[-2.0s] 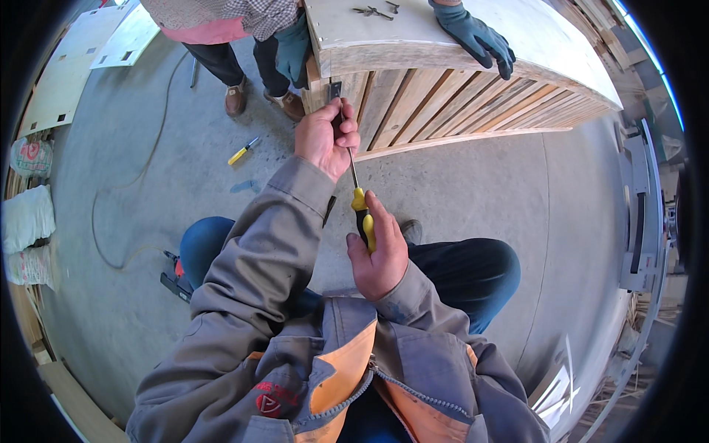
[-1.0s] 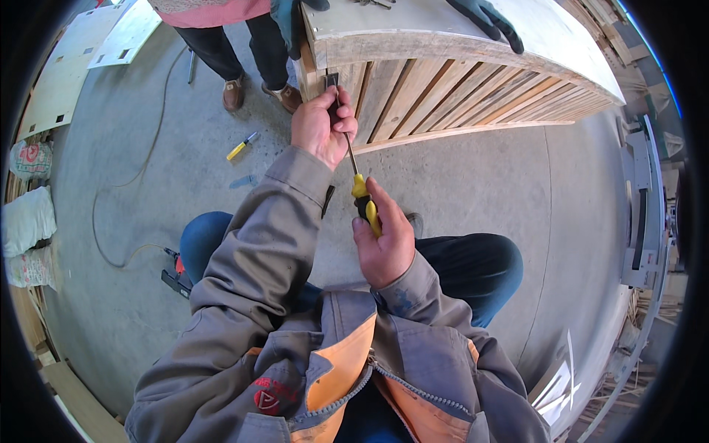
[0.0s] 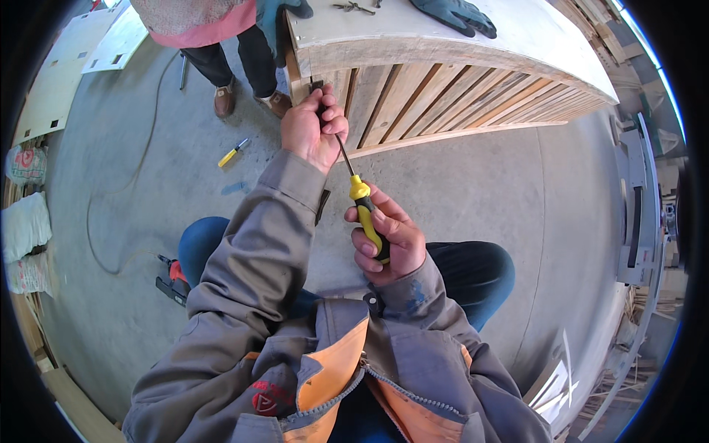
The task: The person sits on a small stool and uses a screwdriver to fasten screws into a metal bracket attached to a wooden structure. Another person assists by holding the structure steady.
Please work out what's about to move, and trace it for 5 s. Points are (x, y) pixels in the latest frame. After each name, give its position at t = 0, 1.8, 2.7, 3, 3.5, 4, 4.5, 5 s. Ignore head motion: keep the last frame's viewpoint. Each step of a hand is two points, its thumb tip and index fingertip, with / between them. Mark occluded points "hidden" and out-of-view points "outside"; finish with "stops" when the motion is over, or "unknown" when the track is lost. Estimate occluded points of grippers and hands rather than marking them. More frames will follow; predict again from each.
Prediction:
right hand: (380, 215)/(364, 183) (366, 229)/(376, 190) (370, 229)/(378, 190) (368, 224)/(372, 186) (382, 216)/(358, 188) (366, 229)/(375, 184) (373, 220)/(363, 190) (360, 230)/(365, 185)

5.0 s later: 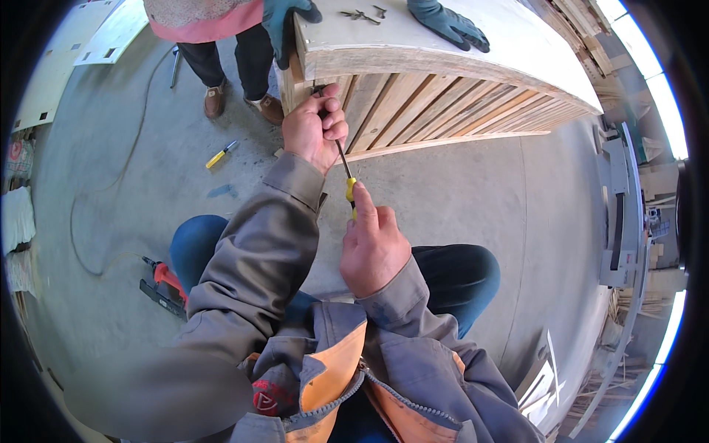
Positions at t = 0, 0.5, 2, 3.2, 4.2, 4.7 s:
yellow and black screwdriver: (352, 188) (347, 188) (354, 187) (350, 184) (345, 183) (349, 170)
left hand: (325, 96)/(337, 88) (324, 95)/(334, 88) (328, 99)/(339, 88) (329, 97)/(338, 88) (328, 111)/(341, 112) (326, 95)/(337, 99)
right hand: (356, 231)/(362, 187) (367, 215)/(353, 185) (374, 215)/(367, 187) (372, 210)/(355, 182) (349, 226)/(353, 184) (364, 200)/(358, 173)

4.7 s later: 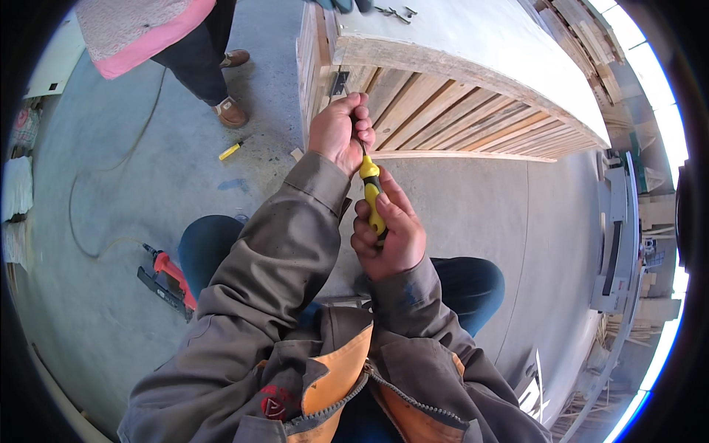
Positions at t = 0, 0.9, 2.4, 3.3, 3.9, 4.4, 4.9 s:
left hand: (352, 93)/(363, 98) (318, 31)/(328, 38) (319, 38)/(327, 47) (322, 35)/(329, 48) (325, 36)/(327, 55) (315, 37)/(328, 57) (325, 45)/(324, 67)
right hand: (383, 198)/(377, 172) (370, 200)/(381, 164) (374, 212)/(378, 180) (374, 199)/(379, 170) (362, 199)/(370, 172) (369, 208)/(381, 171) (371, 205)/(368, 167)

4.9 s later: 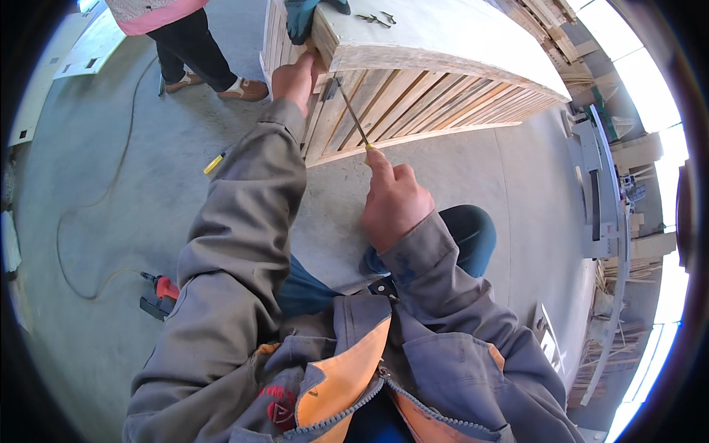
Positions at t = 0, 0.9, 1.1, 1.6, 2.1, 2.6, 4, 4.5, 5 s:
left hand: (311, 54)/(313, 74) (315, 55)/(318, 72) (317, 52)/(319, 76) (313, 53)/(315, 77) (319, 54)/(322, 74) (312, 66)/(313, 82) (363, 128)/(358, 136) (366, 141)/(375, 149) (367, 140)/(361, 153)
right hand: (383, 188)/(375, 155) (380, 185)/(377, 152) (379, 180)/(382, 151) (384, 185)/(382, 161) (382, 184)/(383, 151) (383, 172)/(372, 161) (361, 186)/(356, 173) (371, 195)/(366, 172) (364, 194)/(366, 184)

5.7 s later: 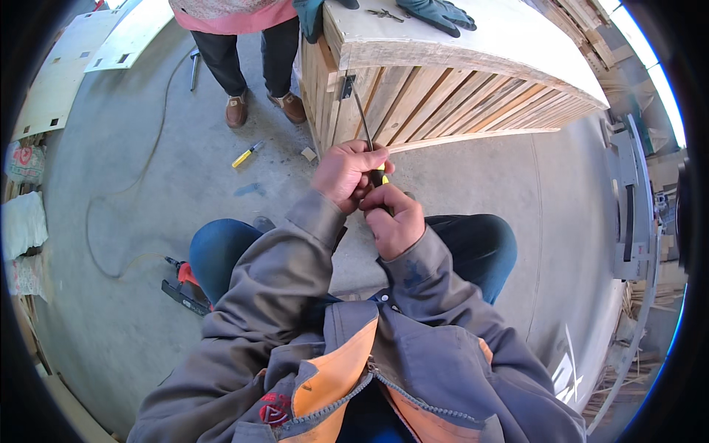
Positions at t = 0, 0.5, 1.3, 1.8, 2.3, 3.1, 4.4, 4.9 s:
yellow and black screwdriver: (377, 167) (369, 164) (376, 161) (370, 156) (367, 165) (366, 164) (359, 168) (367, 158)
left hand: (379, 153)/(383, 156) (369, 141)/(375, 150) (390, 152)/(375, 162) (366, 146)/(381, 149) (381, 155)/(370, 160) (378, 158)/(359, 165) (369, 147)/(366, 156) (373, 154)/(373, 161)
right hand: (366, 209)/(364, 202) (359, 206)/(358, 193) (378, 200)/(388, 190) (364, 209)/(364, 197) (373, 202)/(379, 189) (369, 206)/(375, 196) (351, 211)/(352, 195) (358, 212)/(360, 206)

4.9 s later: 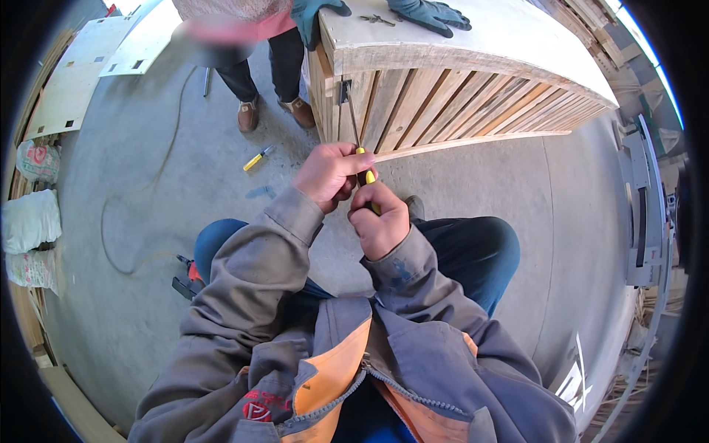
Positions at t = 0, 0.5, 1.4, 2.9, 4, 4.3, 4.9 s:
right hand: (353, 212)/(355, 206) (349, 205)/(347, 192) (347, 201)/(346, 181) (354, 208)/(355, 203) (364, 205)/(363, 200) (364, 206)/(372, 197) (359, 206)/(355, 198)

